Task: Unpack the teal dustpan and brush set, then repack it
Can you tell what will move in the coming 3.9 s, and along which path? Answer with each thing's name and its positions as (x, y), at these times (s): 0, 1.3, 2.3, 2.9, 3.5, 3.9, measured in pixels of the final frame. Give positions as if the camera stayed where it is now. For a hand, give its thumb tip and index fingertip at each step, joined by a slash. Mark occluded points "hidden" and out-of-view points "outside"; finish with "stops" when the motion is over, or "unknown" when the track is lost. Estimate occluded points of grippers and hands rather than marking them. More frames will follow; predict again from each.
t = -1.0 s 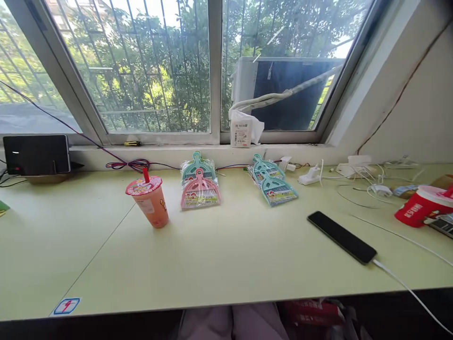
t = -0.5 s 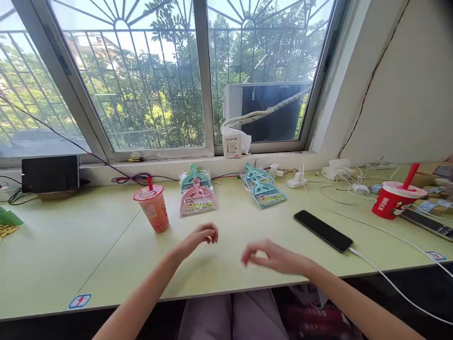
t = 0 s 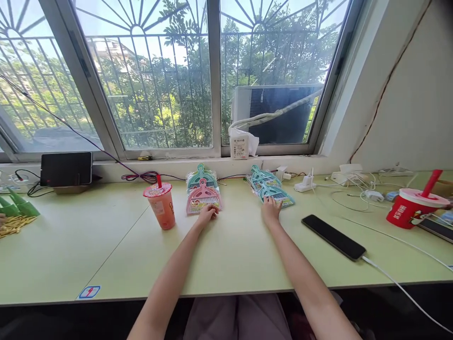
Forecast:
teal dustpan: (274, 195) (233, 196) (238, 196) (245, 213) (262, 189) (261, 189)
small teal brush: (274, 194) (235, 197) (239, 196) (246, 211) (264, 188) (263, 188)
clear plastic bag: (275, 196) (233, 199) (236, 197) (232, 206) (204, 194) (188, 191)
colorful paper label: (280, 201) (238, 205) (247, 201) (257, 211) (272, 194) (272, 194)
left hand: (217, 210)/(216, 210) (228, 200)/(225, 194) (218, 191)/(224, 196) (231, 202)/(230, 199) (193, 196)/(194, 194) (193, 195)/(178, 189)
right hand: (267, 203)/(265, 197) (245, 199)/(247, 198) (250, 197)/(253, 191) (257, 207)/(254, 204) (271, 194)/(274, 193) (272, 195)/(274, 194)

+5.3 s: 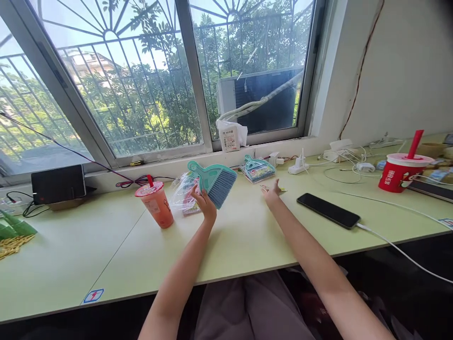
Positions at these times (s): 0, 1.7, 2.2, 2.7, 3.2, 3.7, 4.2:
teal dustpan: (214, 183) (213, 183) (246, 213) (247, 214) (246, 213) (230, 197) (236, 201)
small teal brush: (218, 184) (265, 180) (276, 204) (275, 203) (274, 205) (262, 192) (240, 201)
left hand: (201, 189)/(198, 185) (196, 186)/(197, 183) (228, 196)/(226, 198) (228, 194)/(226, 197) (229, 202)/(226, 205) (213, 193)/(213, 183) (230, 191)/(230, 187)
right hand: (266, 170)/(263, 168) (267, 172)/(269, 177) (269, 196)/(275, 193) (269, 195)/(275, 192) (266, 196)/(273, 192) (261, 182)/(267, 182) (237, 190)/(242, 189)

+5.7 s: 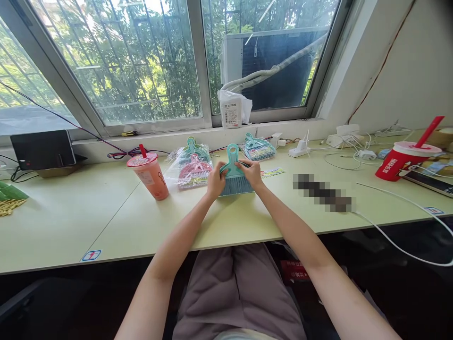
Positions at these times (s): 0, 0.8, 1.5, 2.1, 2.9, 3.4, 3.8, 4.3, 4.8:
teal dustpan: (234, 178) (234, 174) (227, 168) (228, 162) (220, 161) (222, 161) (221, 162) (223, 163) (225, 163)
small teal brush: (234, 178) (236, 176) (228, 170) (229, 161) (222, 160) (223, 160) (222, 161) (225, 162) (226, 162)
colorful paper label: (272, 173) (272, 173) (265, 172) (239, 163) (234, 167) stops
left hand: (225, 170)/(227, 167) (230, 174)/(226, 174) (223, 168)/(220, 165) (222, 163)/(222, 165) (224, 168)/(217, 162) stops

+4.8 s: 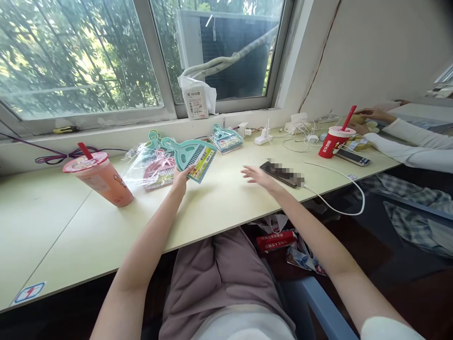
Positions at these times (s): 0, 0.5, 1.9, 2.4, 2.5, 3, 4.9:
teal dustpan: (193, 158) (191, 158) (196, 158) (199, 154) (199, 155) (199, 155) (217, 152)
small teal brush: (195, 157) (193, 157) (198, 157) (201, 154) (201, 154) (200, 155) (217, 151)
clear plastic bag: (147, 164) (147, 164) (147, 164) (149, 167) (148, 167) (148, 166) (190, 175)
colorful paper label: (202, 163) (200, 165) (206, 162) (208, 158) (208, 158) (207, 160) (224, 156)
left hand: (194, 166)/(184, 157) (194, 166)/(185, 159) (198, 164)/(189, 158) (163, 165)/(158, 157) (160, 170)/(156, 165) (162, 169)/(156, 167) (183, 167)/(187, 168)
right hand: (243, 170)/(242, 168) (203, 165)/(204, 162) (204, 164)/(206, 162) (208, 161)/(209, 159) (207, 161)/(209, 159) (206, 162)/(207, 160) (221, 159)/(222, 156)

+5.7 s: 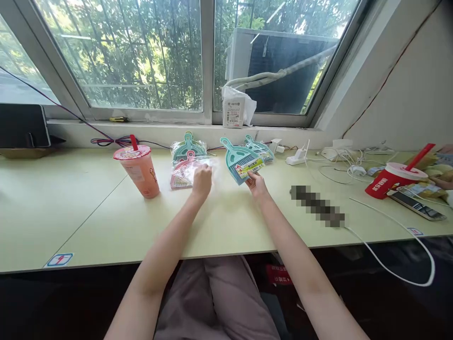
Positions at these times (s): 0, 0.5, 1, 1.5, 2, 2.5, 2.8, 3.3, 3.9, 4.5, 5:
teal dustpan: (242, 162) (228, 172) (226, 172) (228, 173) (229, 166) (234, 162) stops
small teal brush: (243, 161) (230, 171) (227, 171) (229, 172) (230, 165) (236, 162) stops
clear plastic bag: (197, 171) (192, 166) (197, 162) (210, 160) (216, 157) (232, 160) (234, 161) (235, 163) (237, 159) (240, 160) (241, 163)
colorful paper label: (250, 167) (239, 175) (234, 176) (234, 177) (237, 171) (243, 170) (243, 169) (242, 171) (241, 169) (243, 170) (244, 172)
left hand: (207, 177)/(213, 177) (191, 174)/(197, 154) (195, 174)/(202, 152) (213, 175)/(225, 164) (206, 158)/(203, 155) (224, 173)/(226, 170) (226, 170)/(223, 160) (234, 181)/(224, 164) (231, 178)/(222, 161) (233, 173)/(228, 162) (245, 184)/(241, 177)
right hand: (247, 172)/(249, 169) (238, 176)/(238, 173) (234, 177)/(236, 174) (232, 178)/(234, 174) (237, 175)/(237, 172) (241, 173)/(241, 170) (240, 172)/(242, 170) (248, 169)/(249, 166) (248, 164)/(247, 161) (250, 165)/(249, 162) (250, 168)/(250, 164)

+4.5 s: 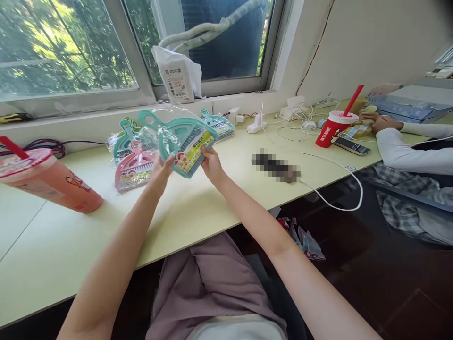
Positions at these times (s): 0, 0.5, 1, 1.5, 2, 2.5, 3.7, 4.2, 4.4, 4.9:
teal dustpan: (183, 143) (187, 145) (190, 148) (187, 145) (190, 149) (185, 149) (190, 148) (177, 144) (165, 144) (174, 153)
small teal brush: (185, 142) (189, 144) (191, 146) (188, 144) (190, 148) (186, 148) (191, 147) (178, 142) (166, 143) (174, 152)
clear plastic bag: (181, 141) (186, 144) (189, 148) (187, 145) (190, 149) (185, 149) (190, 149) (180, 147) (172, 148) (177, 155)
colorful paper label: (193, 151) (198, 153) (199, 154) (197, 154) (199, 157) (195, 157) (199, 155) (187, 151) (176, 149) (182, 158)
left hand: (179, 157)/(175, 145) (200, 166)/(196, 158) (190, 162)/(183, 156) (186, 161)/(180, 156) (185, 162)/(181, 156) (185, 164)/(179, 156) (191, 166)/(189, 160) (176, 163)/(170, 157) (164, 161)/(158, 158) (171, 170)/(166, 171)
right hand: (200, 143)/(199, 140) (205, 147)/(204, 143) (204, 149)/(203, 145) (200, 148)/(200, 144) (199, 150)/(200, 145) (196, 152)/(198, 147) (199, 152)/(202, 148) (199, 148)/(198, 148) (204, 152)/(200, 142) (195, 150)/(196, 150)

